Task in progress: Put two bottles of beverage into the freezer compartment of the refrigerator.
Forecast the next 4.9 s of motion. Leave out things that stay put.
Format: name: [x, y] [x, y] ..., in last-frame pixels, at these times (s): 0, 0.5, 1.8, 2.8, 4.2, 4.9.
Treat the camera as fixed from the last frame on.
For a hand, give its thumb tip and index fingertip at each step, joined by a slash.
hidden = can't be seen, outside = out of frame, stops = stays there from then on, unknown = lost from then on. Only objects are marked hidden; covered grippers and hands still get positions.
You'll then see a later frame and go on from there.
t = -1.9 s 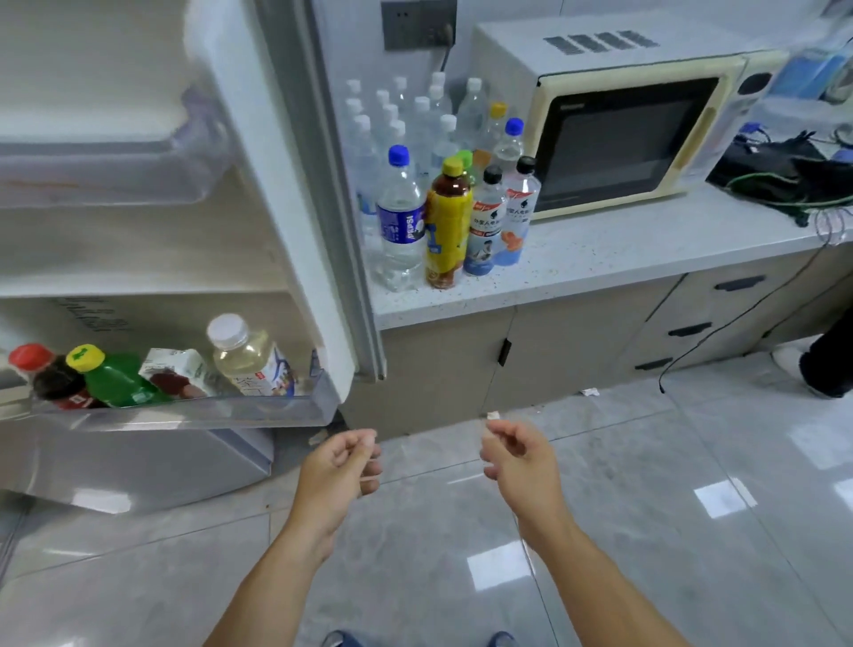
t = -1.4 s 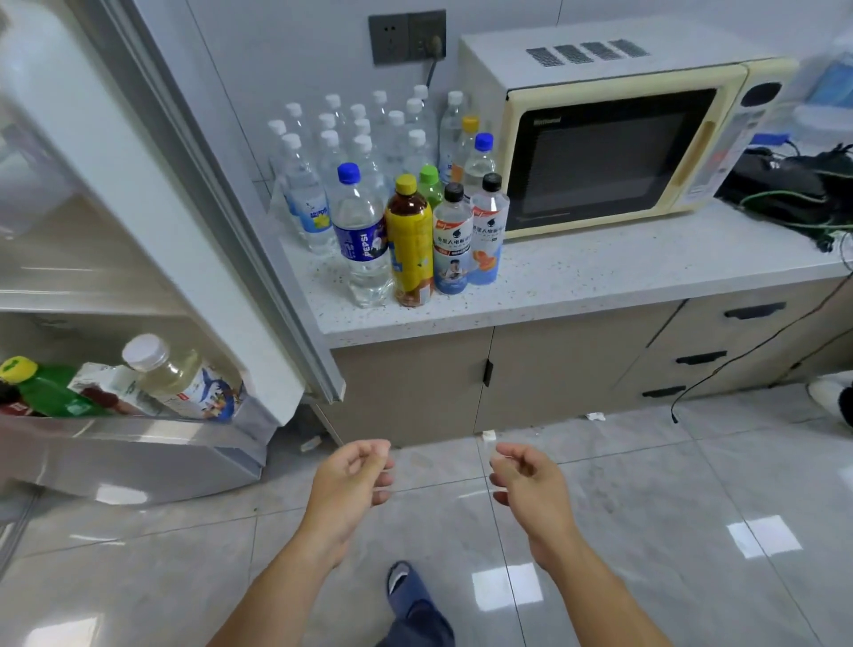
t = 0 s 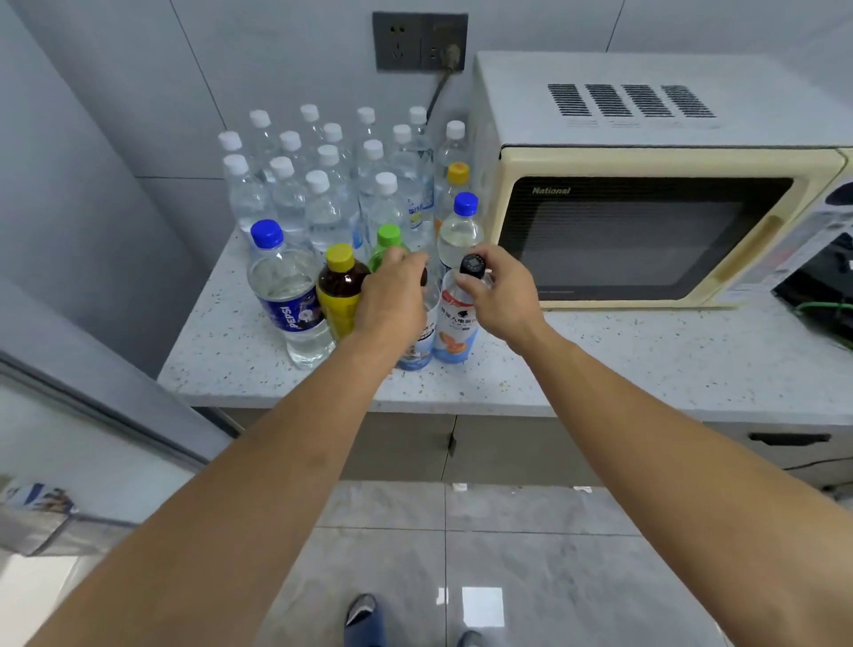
black-capped bottle with blue and white label: [418, 327] [461, 352] [320, 587] outside outside outside
black-capped bottle with grapefruit label: [458, 315] [507, 341] [432, 511] outside outside outside
left hand: [413, 292]/[423, 255] [471, 315]/[472, 275] [267, 577]/[338, 549] outside outside outside
right hand: [458, 275]/[461, 262] [512, 301]/[521, 284] [440, 469]/[401, 492] outside outside outside

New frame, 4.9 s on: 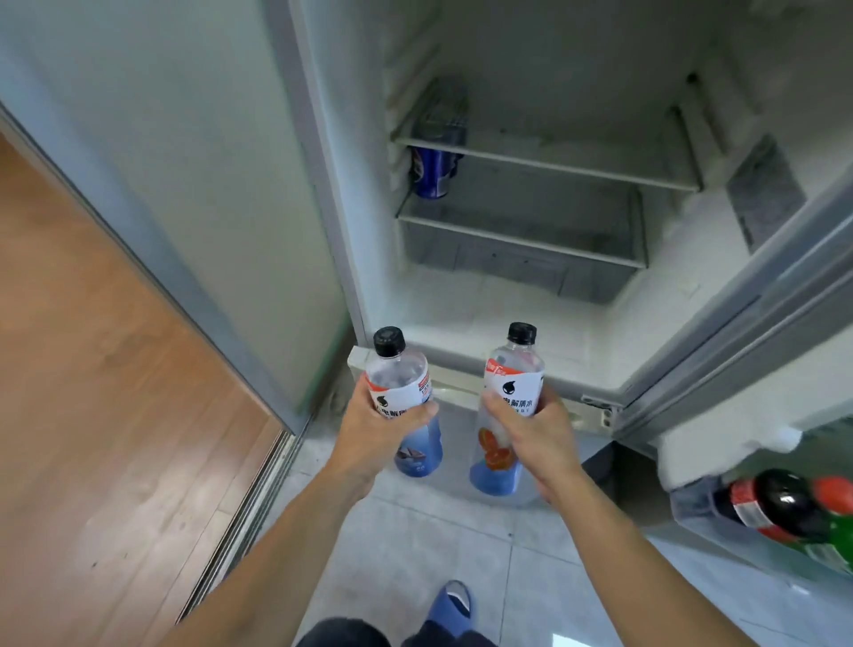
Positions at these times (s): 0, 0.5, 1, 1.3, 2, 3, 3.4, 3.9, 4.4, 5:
black-capped bottle with blue and white label: [405, 404] [433, 283] [446, 277] [450, 275] [427, 293] [454, 220] [465, 188] [467, 185] [474, 168] [469, 180]
black-capped bottle with grapefruit label: [507, 411] [527, 294] [511, 287] [504, 285] [513, 307] [509, 235] [501, 199] [504, 194] [511, 181] [506, 185]
left hand: [437, 412]/[408, 375] [458, 287]/[439, 266] [465, 278]/[447, 260] [469, 268]/[447, 241] [401, 270]/[396, 268] [445, 223]/[439, 251] [468, 199]/[449, 183] [450, 229]/[454, 189] [457, 232]/[462, 176] [461, 273]/[470, 255]
right hand: [482, 395]/[502, 388] [495, 281]/[532, 264] [478, 276]/[520, 259] [494, 214]/[522, 236] [535, 299]/[536, 304] [502, 245]/[503, 269] [469, 224]/[492, 209] [487, 221]/[513, 196] [500, 206]/[524, 189] [531, 238]/[537, 233]

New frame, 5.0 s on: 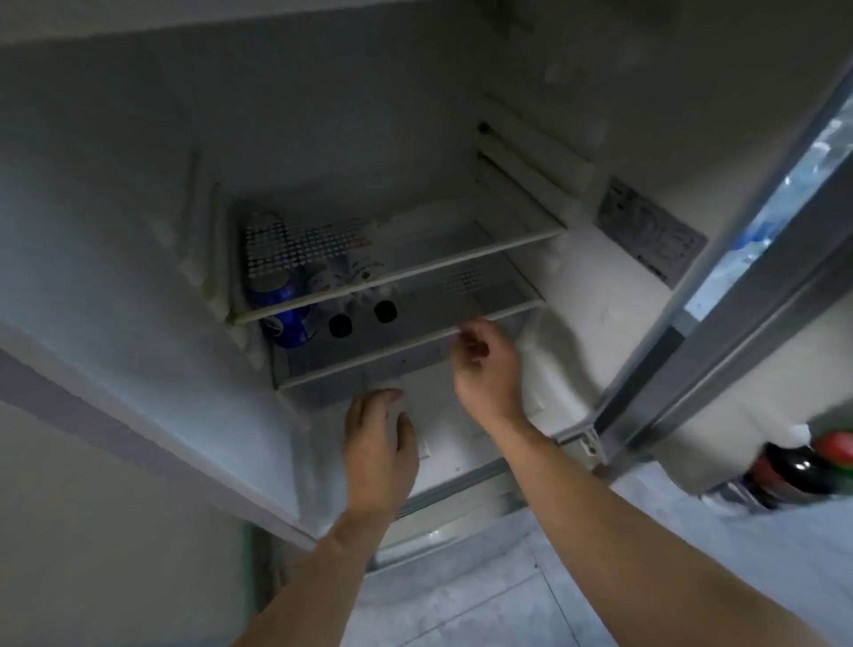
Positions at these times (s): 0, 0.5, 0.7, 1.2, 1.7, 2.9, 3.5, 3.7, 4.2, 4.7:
left hand: [403, 420]/[404, 398] [524, 617]/[522, 593] outside outside outside outside outside outside outside outside
right hand: [454, 343]/[454, 335] [743, 644]/[735, 643] outside outside outside outside outside outside outside outside

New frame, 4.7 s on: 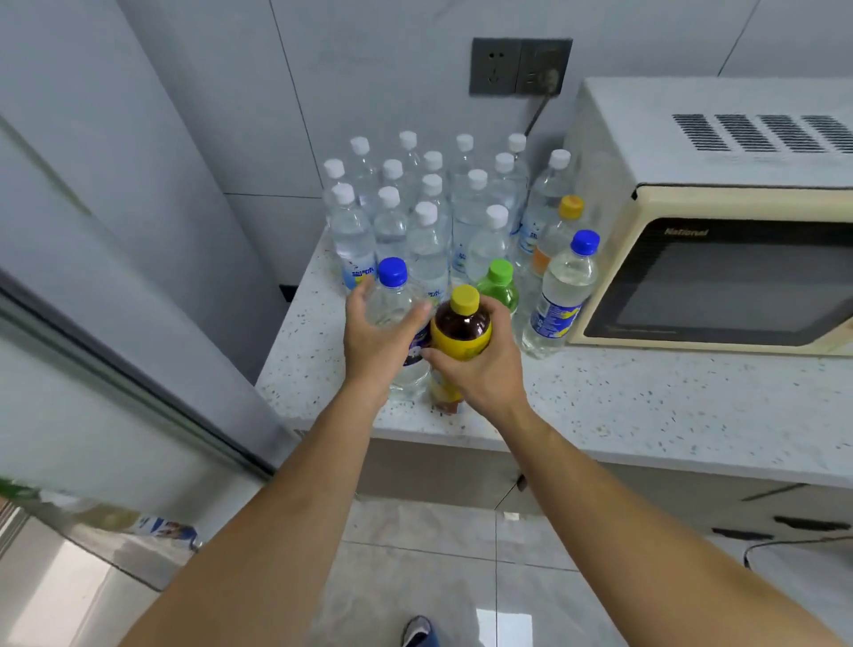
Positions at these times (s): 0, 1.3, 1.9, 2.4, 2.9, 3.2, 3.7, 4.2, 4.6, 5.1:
clear Pepsi bottle with blue cap: [399, 327] outside outside outside outside outside outside outside outside outside
yellow iced tea bottle: [457, 347] outside outside outside outside outside outside outside outside outside
left hand: [427, 301]/[373, 271] outside outside outside outside outside outside outside outside outside
right hand: [420, 352]/[467, 301] [469, 641]/[468, 588] outside outside outside outside outside outside outside outside

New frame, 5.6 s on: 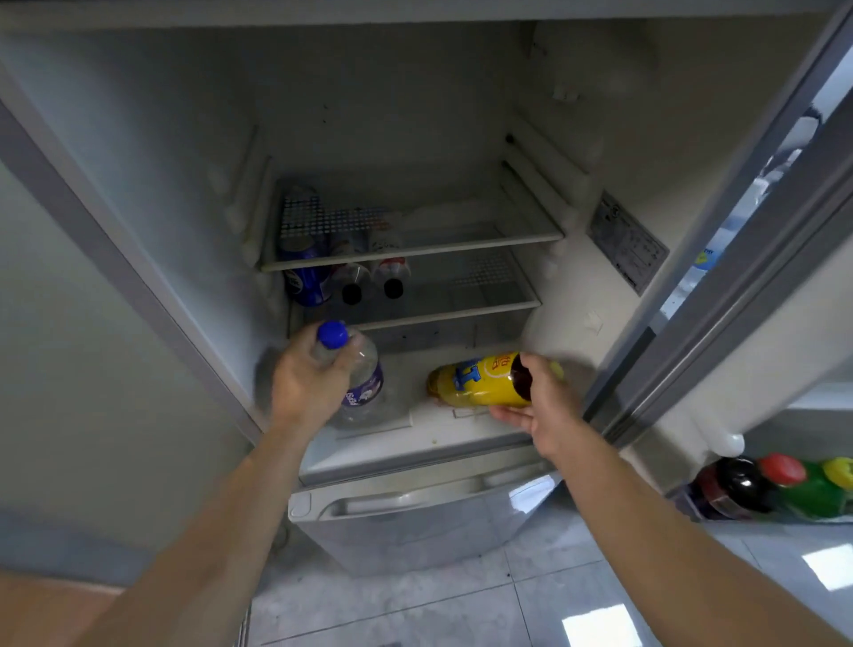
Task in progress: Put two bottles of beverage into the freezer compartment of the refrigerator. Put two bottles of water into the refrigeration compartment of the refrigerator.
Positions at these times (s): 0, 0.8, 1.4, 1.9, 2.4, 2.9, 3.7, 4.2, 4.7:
clear Pepsi bottle with blue cap: [353, 372] [371, 456] [420, 407] [440, 303] [440, 274] [435, 252] [434, 262] [434, 262] hidden
yellow iced tea bottle: [490, 380] [479, 440] [507, 376] [491, 289] [486, 267] [475, 242] [476, 252] [476, 252] hidden
left hand: [357, 335]/[345, 331] [356, 463]/[374, 490] [394, 428]/[414, 456] [454, 314]/[420, 319] [440, 334]/[464, 298] [437, 323]/[462, 271] [460, 370]/[465, 372] [548, 557]/[534, 571] unknown
right hand: [516, 355]/[514, 368] [478, 458]/[492, 474] [509, 403]/[514, 418] [474, 320]/[503, 305] [488, 309]/[514, 269] [485, 305]/[497, 253] [512, 370]/[509, 379] outside outside

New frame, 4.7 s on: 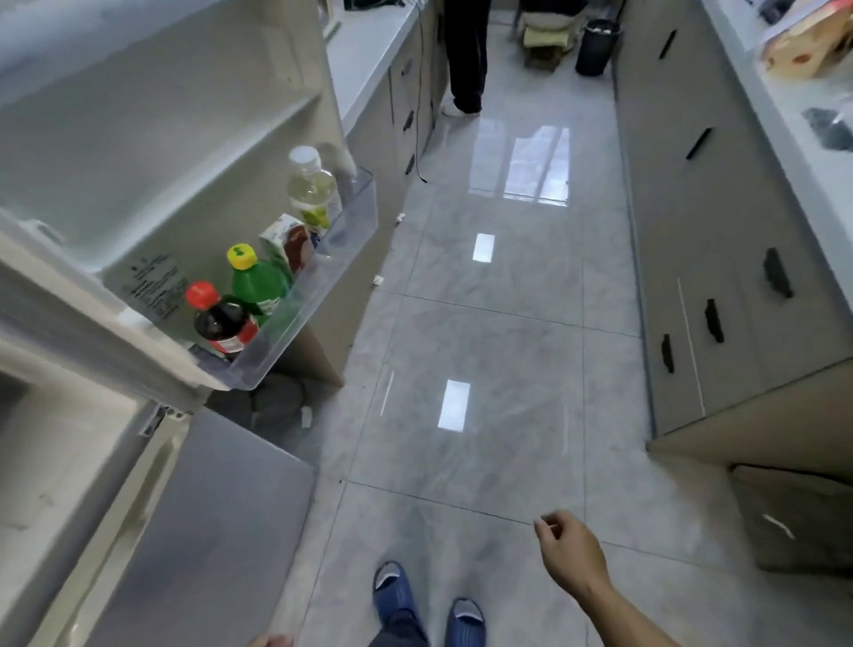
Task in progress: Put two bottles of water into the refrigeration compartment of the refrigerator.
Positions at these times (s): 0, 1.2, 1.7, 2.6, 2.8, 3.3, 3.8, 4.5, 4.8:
green tea bottle with green cap: hidden [251, 97] [251, 97] [251, 97] [251, 97] [251, 97] [251, 97] [295, 51] [300, 40]
right hand: [537, 524]/[537, 532] [633, 354]/[636, 361] [583, 246]/[586, 254] [489, 169]/[494, 169] [454, 151]/[459, 155] [360, 94]/[362, 93] [247, 34]/[219, 12] [280, 16]/[271, 11] [248, 1]/outside

